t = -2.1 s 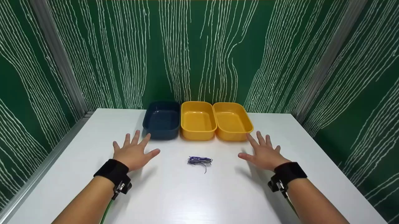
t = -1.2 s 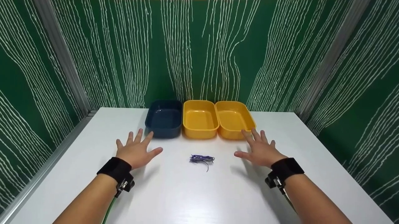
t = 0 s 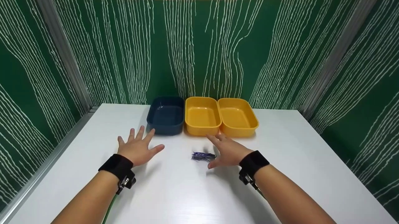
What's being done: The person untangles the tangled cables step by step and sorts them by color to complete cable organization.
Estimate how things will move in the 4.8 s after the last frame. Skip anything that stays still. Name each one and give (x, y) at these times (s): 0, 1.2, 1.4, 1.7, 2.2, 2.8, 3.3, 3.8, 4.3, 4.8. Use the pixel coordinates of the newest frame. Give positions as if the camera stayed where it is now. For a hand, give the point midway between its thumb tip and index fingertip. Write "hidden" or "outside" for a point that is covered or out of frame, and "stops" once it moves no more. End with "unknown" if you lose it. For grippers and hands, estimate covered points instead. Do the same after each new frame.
tangled bundle of thin cables: (203, 156) (201, 158) (202, 158) (207, 155) (215, 140) (213, 133) (208, 135) (204, 139) stops
right hand: (214, 149) (216, 160) (217, 160) (221, 158) (226, 145) (222, 137) (216, 139) (213, 143) stops

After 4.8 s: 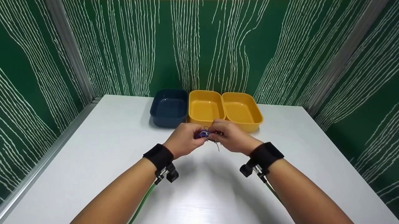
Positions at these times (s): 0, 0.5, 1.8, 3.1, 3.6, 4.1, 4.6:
tangled bundle of thin cables: (206, 134) (210, 135) (211, 129) (203, 125) (194, 124) (193, 122) (191, 122)
thin gray cable: hidden hidden hidden (232, 124) (239, 123) (247, 122) (258, 112)
left hand: (214, 137) (209, 137) (201, 131) (190, 127) (183, 126) (181, 125) (178, 124)
right hand: (216, 136) (218, 133) (228, 126) (249, 116) (259, 113) (268, 112) (275, 104)

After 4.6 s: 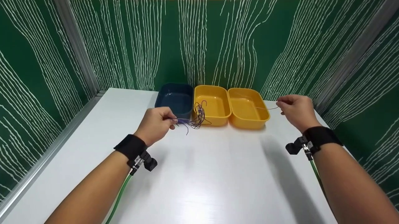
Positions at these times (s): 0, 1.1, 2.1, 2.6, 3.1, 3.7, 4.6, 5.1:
tangled bundle of thin cables: (197, 118) (195, 119) (195, 119) (196, 119) (199, 120) (204, 121) (213, 125) (216, 123)
thin gray cable: (267, 108) (256, 107) (246, 115) (244, 117) (244, 117) (244, 117) hidden hidden
left hand: (184, 119) (183, 120) (183, 121) (183, 121) (186, 122) (191, 122) (200, 126) (204, 125)
right hand: (284, 101) (277, 102) (268, 113) (265, 109) (262, 103) (249, 106) (229, 121) (227, 121)

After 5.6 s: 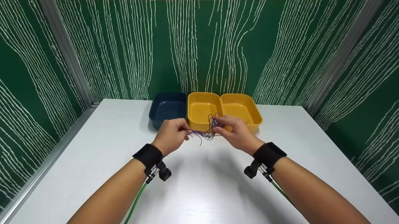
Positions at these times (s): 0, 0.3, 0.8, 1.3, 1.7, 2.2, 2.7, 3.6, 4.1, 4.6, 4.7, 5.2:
tangled bundle of thin cables: (209, 129) (211, 130) (216, 128) (220, 126) (220, 126) (219, 127) (219, 127) (210, 123) (211, 123) (210, 123) stops
left hand: (198, 131) (200, 131) (204, 129) (210, 128) (217, 129) (225, 124) (226, 132) (211, 125) (212, 126) (212, 125) stops
right hand: (220, 126) (222, 128) (229, 125) (234, 123) (234, 123) (230, 124) (226, 126) (230, 127) (231, 127) (228, 123) (229, 122) (231, 128)

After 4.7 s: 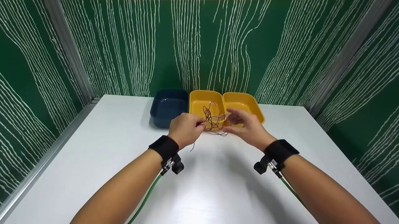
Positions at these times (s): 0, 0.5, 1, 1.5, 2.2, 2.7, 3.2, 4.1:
tangled bundle of thin cables: (212, 121) (211, 119) (208, 120) (207, 121) (197, 117) stops
thin gray cable: hidden hidden (227, 119) (235, 116) (248, 109) (259, 109) (255, 104) (243, 111)
left hand: (214, 124) (212, 122) (209, 124) (209, 125) (197, 119) stops
right hand: (232, 121) (234, 127) (242, 122) (251, 114) (271, 107) (279, 104) (276, 101) (267, 113)

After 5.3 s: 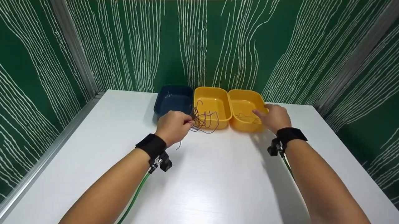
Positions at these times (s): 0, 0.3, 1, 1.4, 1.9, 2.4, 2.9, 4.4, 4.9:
tangled bundle of thin cables: (202, 119) (203, 119) (206, 119) (207, 119) (208, 119) (209, 119) (212, 120) (205, 119) (199, 119)
thin gray cable: hidden hidden hidden hidden hidden hidden hidden (242, 110) (263, 99)
left hand: (202, 122) (204, 122) (206, 122) (208, 122) (209, 123) (211, 123) (213, 124) (207, 122) (199, 121)
right hand: (266, 109) (268, 102) (264, 100) (258, 103) (251, 109) (239, 118) (235, 125) (266, 107) (287, 102)

